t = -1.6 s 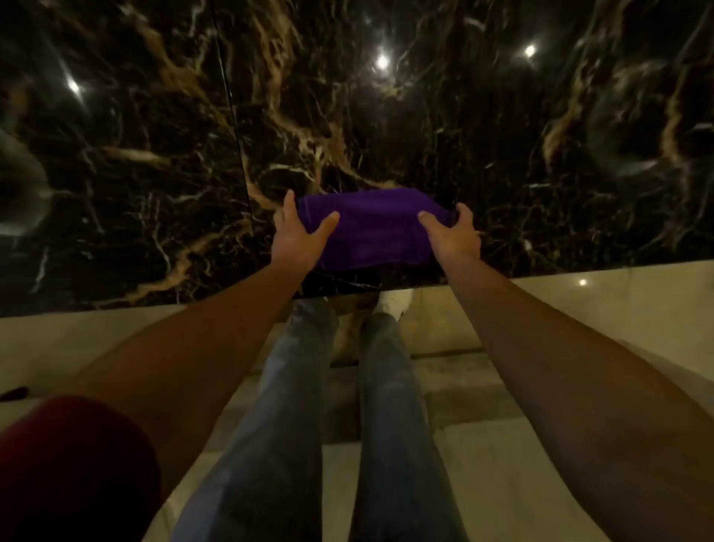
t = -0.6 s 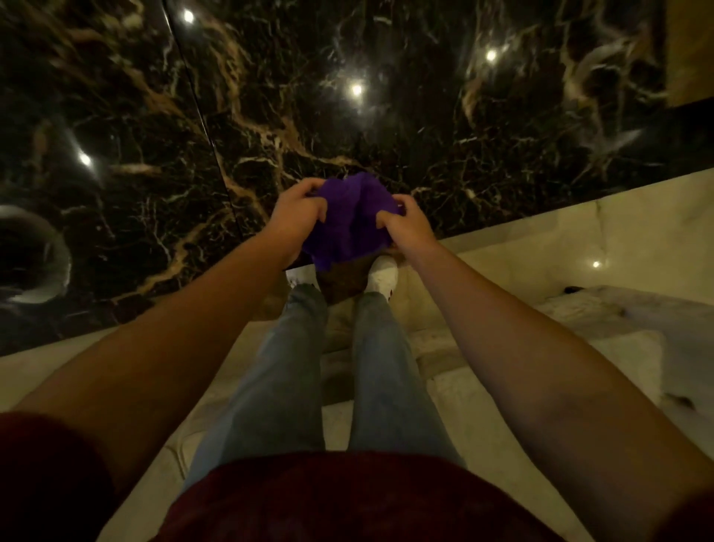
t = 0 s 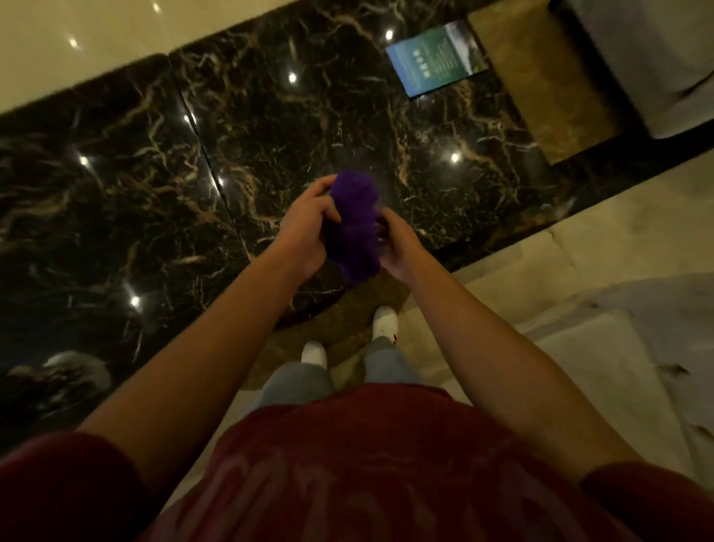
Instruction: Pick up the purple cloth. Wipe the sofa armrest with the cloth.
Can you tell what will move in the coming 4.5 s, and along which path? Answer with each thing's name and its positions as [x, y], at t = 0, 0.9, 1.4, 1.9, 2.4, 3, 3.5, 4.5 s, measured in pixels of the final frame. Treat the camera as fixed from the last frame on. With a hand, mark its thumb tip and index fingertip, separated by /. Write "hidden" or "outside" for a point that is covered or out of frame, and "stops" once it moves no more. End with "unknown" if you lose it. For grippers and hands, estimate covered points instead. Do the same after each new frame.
purple cloth: [355, 224] [382, 197] [658, 198] outside outside outside outside outside
left hand: [337, 224]/[351, 184] [295, 157]/[333, 158] outside/[682, 130] outside outside outside outside outside
right hand: [370, 212]/[365, 221] [374, 139]/[376, 122] outside/[695, 111] outside outside outside outside outside

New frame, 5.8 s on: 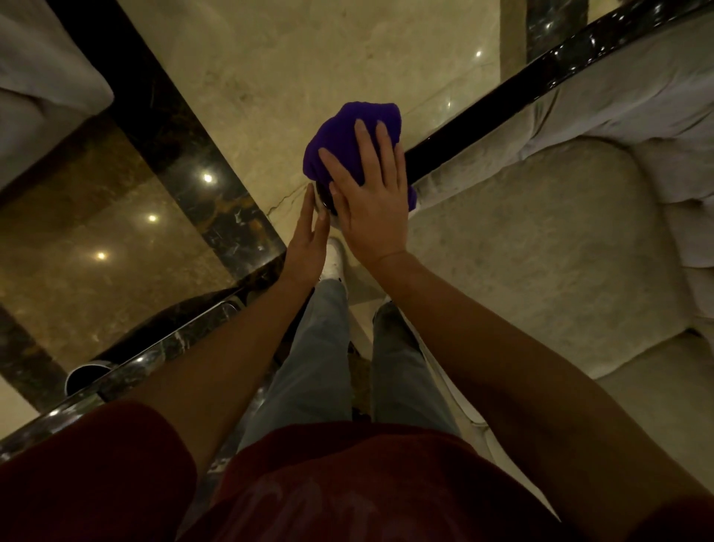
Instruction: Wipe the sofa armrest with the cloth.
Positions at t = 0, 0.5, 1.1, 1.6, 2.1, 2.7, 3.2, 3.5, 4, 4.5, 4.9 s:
purple cloth: [351, 145] [371, 137] [511, 44] [534, 29] [524, 45] [597, 0] outside outside outside outside outside
left hand: [327, 208]/[311, 183] [316, 200]/[310, 184] [394, 137]/[396, 134] [393, 134]/[383, 146] [419, 107]/[413, 112] [509, 46]/[484, 65] [549, 17]/[517, 32] [559, 16]/[523, 39] outside/[556, 20] [639, 6]/[622, 2] outside/[629, 4]
right hand: [338, 177]/[336, 142] [374, 169]/[365, 132] [497, 76]/[506, 59] [568, 25]/[569, 3] [510, 79]/[519, 33] [577, 34]/outside outside outside outside outside outside

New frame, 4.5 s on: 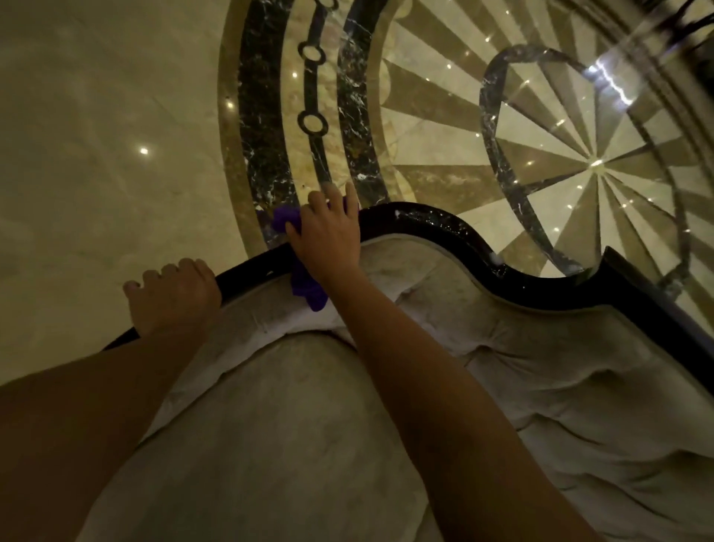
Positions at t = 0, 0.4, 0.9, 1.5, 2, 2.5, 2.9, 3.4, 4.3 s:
purple cloth: [303, 251] [300, 262] [407, 232] [430, 248] [474, 301] [622, 284] [517, 270] [447, 223] [277, 242]
left hand: [193, 296]/[184, 293] [212, 286]/[195, 291] [272, 242]/[260, 249] [343, 202]/[329, 219] [375, 201]/[359, 173] [387, 226]/[373, 195] [387, 227]/[369, 201] [389, 213]/[374, 190] [193, 320]/[187, 300]
right hand: [294, 224]/[310, 218] [263, 233]/[275, 237] [407, 197]/[413, 189] [459, 208]/[458, 207] [503, 253]/[506, 270] [598, 294]/[597, 270] [502, 261]/[503, 262] [455, 202]/[459, 204] [244, 256]/[248, 254]

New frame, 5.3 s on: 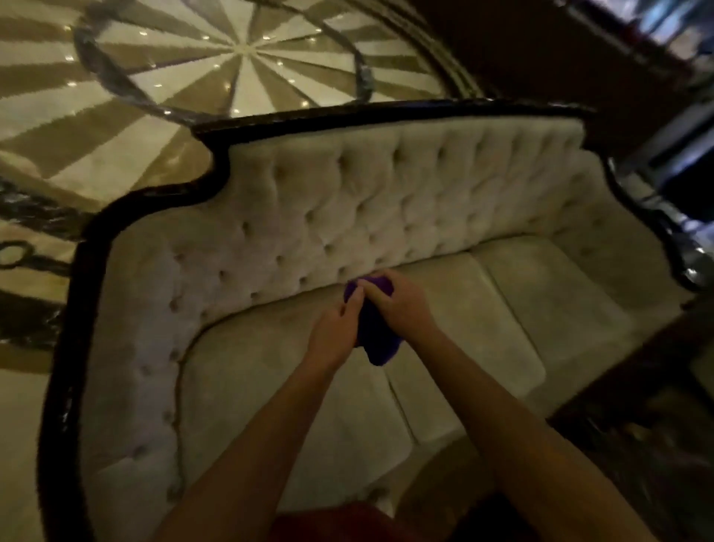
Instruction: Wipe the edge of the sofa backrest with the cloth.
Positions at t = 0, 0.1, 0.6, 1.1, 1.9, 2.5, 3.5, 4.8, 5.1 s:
purple cloth: [375, 322] [427, 326] [666, 419] outside outside outside outside [705, 270] [694, 273]
left hand: [362, 286]/[369, 310] [411, 280]/[413, 303] [677, 383]/[676, 392] outside outside outside outside [649, 246]/[634, 243] [634, 236]/[616, 237]
right hand: [359, 281]/[369, 288] [413, 282]/[419, 290] [682, 404]/[666, 397] outside outside outside outside [707, 268]/[708, 275] [698, 274]/[696, 268]

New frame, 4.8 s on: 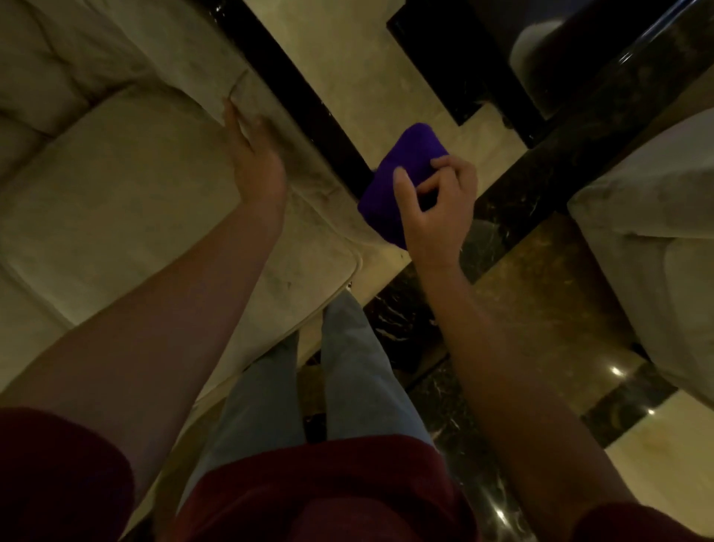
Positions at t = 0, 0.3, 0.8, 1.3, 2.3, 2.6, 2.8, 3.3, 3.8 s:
purple cloth: [404, 182] [394, 182] [371, 161] [274, 65] outside outside outside outside outside
left hand: [255, 120]/[232, 107] [210, 83]/[190, 91] [223, 75]/[188, 85] outside/[99, 12] outside outside outside outside outside
right hand: [403, 175]/[418, 192] [398, 188]/[413, 148] [333, 154]/[370, 124] [232, 64]/[293, 25] outside outside outside outside outside

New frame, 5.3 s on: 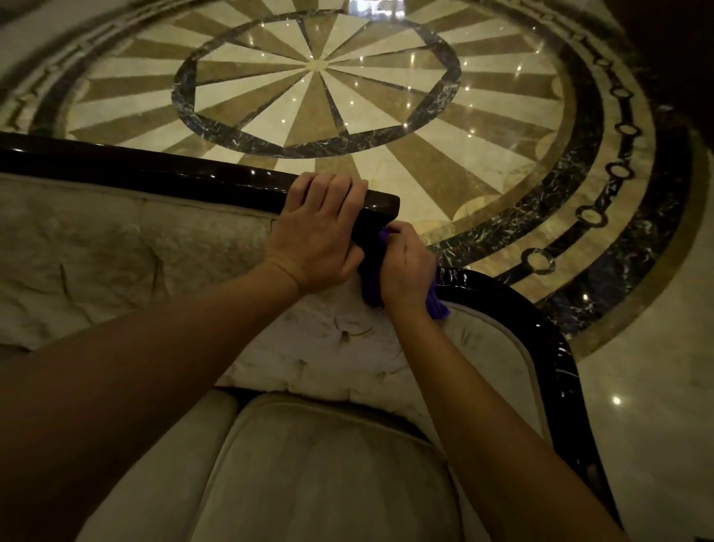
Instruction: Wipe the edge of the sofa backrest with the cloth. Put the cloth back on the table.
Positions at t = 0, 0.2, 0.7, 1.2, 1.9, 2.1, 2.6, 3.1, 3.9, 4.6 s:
purple cloth: [388, 274] [377, 250] [375, 266] [446, 285] [602, 524] outside outside outside hidden hidden
left hand: [353, 239]/[349, 182] [351, 240]/[350, 182] [353, 234]/[353, 180] [357, 236]/[347, 180] [434, 395]/[410, 333] [491, 533]/[461, 462] outside unknown
right hand: [397, 235]/[378, 230] [401, 209]/[381, 206] [383, 209]/[379, 232] [421, 250]/[433, 249] [612, 478]/[607, 486] outside outside outside unknown

